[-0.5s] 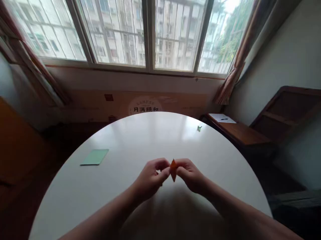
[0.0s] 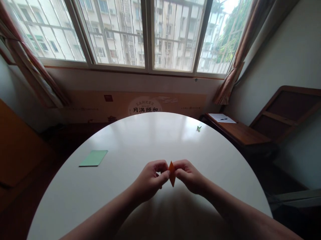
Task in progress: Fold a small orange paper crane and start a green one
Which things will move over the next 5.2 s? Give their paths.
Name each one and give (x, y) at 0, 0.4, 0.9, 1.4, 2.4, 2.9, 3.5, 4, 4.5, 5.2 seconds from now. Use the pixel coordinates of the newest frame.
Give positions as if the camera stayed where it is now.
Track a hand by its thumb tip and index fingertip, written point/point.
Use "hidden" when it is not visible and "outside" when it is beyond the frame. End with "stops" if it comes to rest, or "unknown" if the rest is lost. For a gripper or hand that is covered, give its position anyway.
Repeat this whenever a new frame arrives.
orange origami paper: (172, 173) (171, 174) (172, 172) (167, 159) (169, 160) (171, 162) (172, 166) (173, 166) (172, 165) (171, 167)
left hand: (174, 174)/(169, 179) (173, 175)/(169, 179) (173, 172)/(169, 178) (168, 161)/(165, 169) (169, 166)/(171, 167) (170, 167)/(173, 169) (169, 169)/(175, 169) (170, 170)/(174, 169) (170, 164)/(171, 169) (170, 168)/(172, 172)
right hand: (175, 176)/(170, 183) (174, 177)/(171, 186) (174, 175)/(170, 182) (168, 169)/(167, 171) (171, 169)/(171, 177) (172, 167)/(171, 177) (175, 166)/(170, 177) (174, 171)/(171, 179) stops

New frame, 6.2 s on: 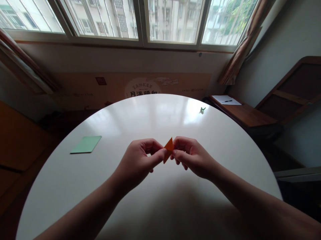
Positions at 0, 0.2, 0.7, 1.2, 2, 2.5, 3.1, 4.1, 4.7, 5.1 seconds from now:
left hand: (169, 152)/(166, 160) (170, 153)/(169, 160) (164, 153)/(164, 159) (166, 154)/(166, 161) (169, 156)/(167, 161) (164, 152)/(166, 148) (164, 152)/(168, 149) (160, 151)/(167, 149) (165, 149)/(166, 147) (166, 149)/(170, 152)
right hand: (173, 155)/(171, 156) (176, 156)/(174, 157) (174, 154)/(174, 157) (173, 156)/(173, 158) (170, 157)/(169, 161) (172, 153)/(170, 154) (169, 155)/(169, 154) (169, 148)/(167, 151) (168, 147)/(166, 150) (168, 148)/(164, 151)

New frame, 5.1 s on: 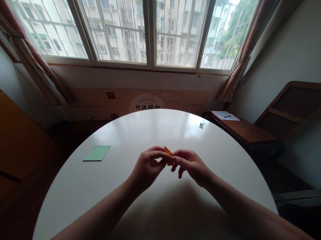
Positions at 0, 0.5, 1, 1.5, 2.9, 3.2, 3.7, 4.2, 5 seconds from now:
left hand: (170, 159)/(174, 161) (169, 159)/(171, 158) (171, 159)/(171, 159) (170, 158)/(169, 156) (169, 158)/(172, 157) (169, 158)/(173, 157) (168, 159)/(174, 155) (168, 159)/(173, 155) (168, 159)/(172, 153)
right hand: (172, 158)/(168, 161) (171, 161)/(164, 158) (171, 159)/(164, 156) (171, 159)/(164, 157) (171, 159)/(165, 157) (171, 158)/(164, 158) (174, 157)/(168, 156) (176, 154)/(171, 157) (173, 159)/(173, 146)

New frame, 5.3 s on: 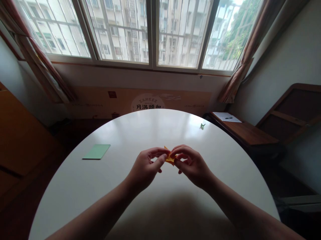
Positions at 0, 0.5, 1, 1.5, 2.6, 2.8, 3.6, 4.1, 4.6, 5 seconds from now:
left hand: (168, 156)/(172, 154) (171, 162)/(173, 154) (165, 161)/(171, 154) (167, 159)/(171, 155) (169, 157)/(171, 157) (166, 155)/(173, 155) (171, 160)/(170, 152) (168, 155)/(163, 152) (170, 158)/(167, 158) (165, 161)/(170, 156)
right hand: (174, 162)/(171, 159) (172, 161)/(172, 158) (168, 163)/(171, 157) (173, 159)/(172, 157) (171, 159)/(168, 155) (173, 156)/(169, 155) (173, 157)/(169, 159) (171, 160)/(175, 154) (168, 162)/(170, 148) (169, 163)/(169, 149)

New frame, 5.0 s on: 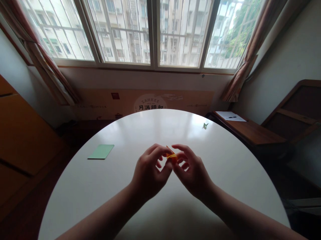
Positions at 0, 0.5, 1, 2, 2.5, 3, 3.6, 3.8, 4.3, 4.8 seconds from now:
left hand: (168, 161)/(173, 156) (165, 159)/(171, 156) (161, 159)/(170, 154) (170, 157)/(172, 153) (170, 161)/(170, 163) (169, 161)/(167, 163) (169, 156)/(168, 149) (173, 156)/(169, 142) (175, 157)/(176, 155) (174, 156)/(175, 156)
right hand: (172, 162)/(171, 149) (175, 164)/(173, 153) (175, 163)/(171, 154) (176, 159)/(175, 153) (176, 161)/(173, 154) (177, 160)/(175, 153) (174, 161)/(176, 155) (176, 159)/(178, 155) (174, 159)/(178, 156) (176, 155)/(177, 154)

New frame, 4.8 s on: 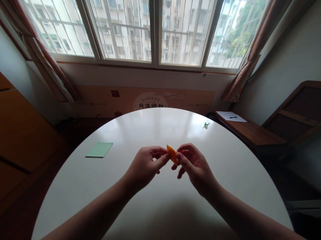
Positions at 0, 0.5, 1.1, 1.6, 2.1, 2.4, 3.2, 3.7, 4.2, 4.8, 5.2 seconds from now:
left hand: (175, 156)/(175, 156) (174, 155)/(175, 156) (174, 156)/(174, 157) (169, 158)/(171, 150) (163, 156)/(174, 154) (168, 154)/(173, 155) (174, 155)/(174, 152) (168, 153)/(173, 151) (171, 150)/(171, 147) (167, 152)/(171, 148) (173, 154)/(171, 144)
right hand: (177, 155)/(178, 153) (174, 158)/(173, 153) (171, 160)/(172, 150) (171, 161)/(173, 150) (170, 164)/(172, 156) (170, 167)/(173, 157) (171, 167)/(172, 157) (171, 169)/(171, 159) (171, 168)/(171, 161) (170, 164)/(177, 158) (172, 162)/(176, 159)

